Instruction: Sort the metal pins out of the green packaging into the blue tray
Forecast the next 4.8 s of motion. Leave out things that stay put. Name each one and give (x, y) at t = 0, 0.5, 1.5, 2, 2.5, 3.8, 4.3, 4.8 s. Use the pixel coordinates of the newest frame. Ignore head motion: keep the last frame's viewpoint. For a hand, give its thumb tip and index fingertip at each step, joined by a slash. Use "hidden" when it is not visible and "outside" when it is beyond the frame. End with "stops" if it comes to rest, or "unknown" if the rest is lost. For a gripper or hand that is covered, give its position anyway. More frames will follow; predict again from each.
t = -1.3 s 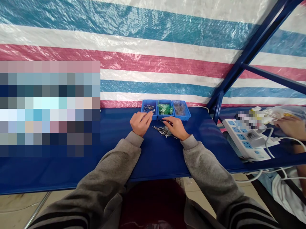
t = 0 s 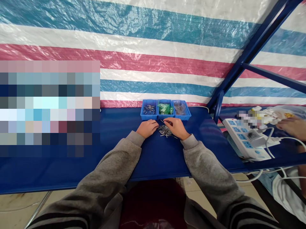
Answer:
small metal pin: (158, 126) (160, 120) (160, 120) (161, 119) (161, 119) (160, 120) (160, 121) (162, 119)
left hand: (158, 127)/(158, 128) (158, 121)/(160, 122) (160, 120)/(159, 122) (160, 120)/(161, 119) (160, 121)/(162, 121) (160, 120)/(160, 120) (159, 120)/(159, 126) (160, 122)/(163, 120)
right hand: (164, 122)/(162, 122) (164, 121)/(162, 119) (164, 120)/(164, 121) (164, 119)/(164, 125) (170, 115)/(168, 119) (166, 118)/(167, 125) (163, 122)/(163, 123) (165, 118)/(163, 120)

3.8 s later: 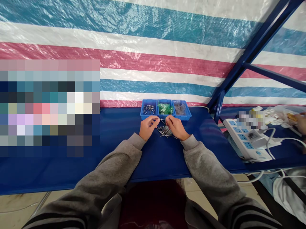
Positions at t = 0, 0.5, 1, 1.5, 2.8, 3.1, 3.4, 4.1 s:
right hand: (166, 118)/(167, 124) (163, 121)/(163, 123) (165, 118)/(163, 119) (167, 117)/(165, 120) (164, 120)/(162, 123) (164, 119)/(162, 119) stops

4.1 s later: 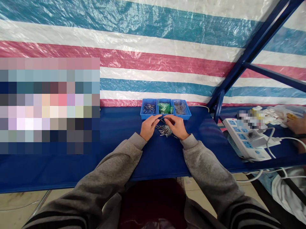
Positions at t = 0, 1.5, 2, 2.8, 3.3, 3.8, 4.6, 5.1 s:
left hand: (159, 120)/(162, 116) (162, 129)/(161, 123) (162, 128)/(162, 126) (160, 123)/(160, 125) (157, 119)/(158, 121) (159, 118)/(159, 119) (160, 119)/(160, 120) (160, 122)/(163, 119)

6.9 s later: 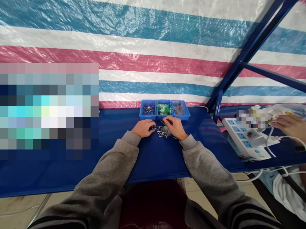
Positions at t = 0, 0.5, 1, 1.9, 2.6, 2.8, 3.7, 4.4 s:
left hand: (155, 129)/(155, 128) (158, 126)/(159, 126) (159, 123)/(162, 122) (158, 119)/(158, 119) (160, 122)/(162, 121) (161, 124)/(163, 123) (161, 121)/(160, 116) (161, 121)/(161, 121)

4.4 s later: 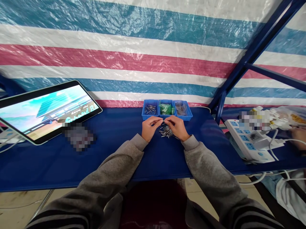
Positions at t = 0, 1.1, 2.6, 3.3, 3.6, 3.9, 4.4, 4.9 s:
left hand: (163, 121)/(163, 120) (164, 122)/(165, 119) (163, 121)/(166, 119) (156, 120)/(159, 116) (154, 114)/(157, 108) (160, 125)/(161, 124) (160, 126)/(159, 127) (161, 123)/(161, 124)
right hand: (164, 120)/(163, 123) (170, 116)/(167, 118) (171, 115)/(167, 118) (167, 118)/(164, 121) (167, 118)/(165, 120) (167, 119)/(165, 122) (167, 120)/(166, 123) (164, 122)/(164, 123)

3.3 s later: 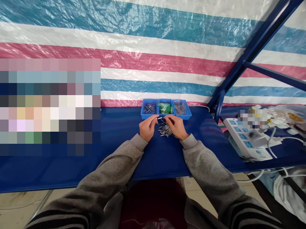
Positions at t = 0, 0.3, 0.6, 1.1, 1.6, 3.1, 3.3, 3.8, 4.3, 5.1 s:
small metal pin: hidden hidden hidden (159, 125) (160, 122) (161, 117) (160, 118) (162, 119) (164, 121) (161, 122)
left hand: (155, 119)/(158, 115) (153, 113)/(156, 108) (160, 124)/(160, 124) (159, 126)/(158, 126) (160, 122)/(160, 123) (159, 117)/(156, 119) (160, 118)/(159, 118) (162, 121)/(165, 120) (165, 123)/(166, 121) (162, 120)/(162, 117)
right hand: (166, 118)/(163, 120) (166, 118)/(164, 120) (166, 119)/(164, 122) (166, 119)/(165, 122) (163, 122)/(163, 123) (167, 116)/(165, 118) (167, 116)/(165, 118) (167, 116)/(165, 118) (168, 116)/(165, 119) (161, 122)/(161, 123)

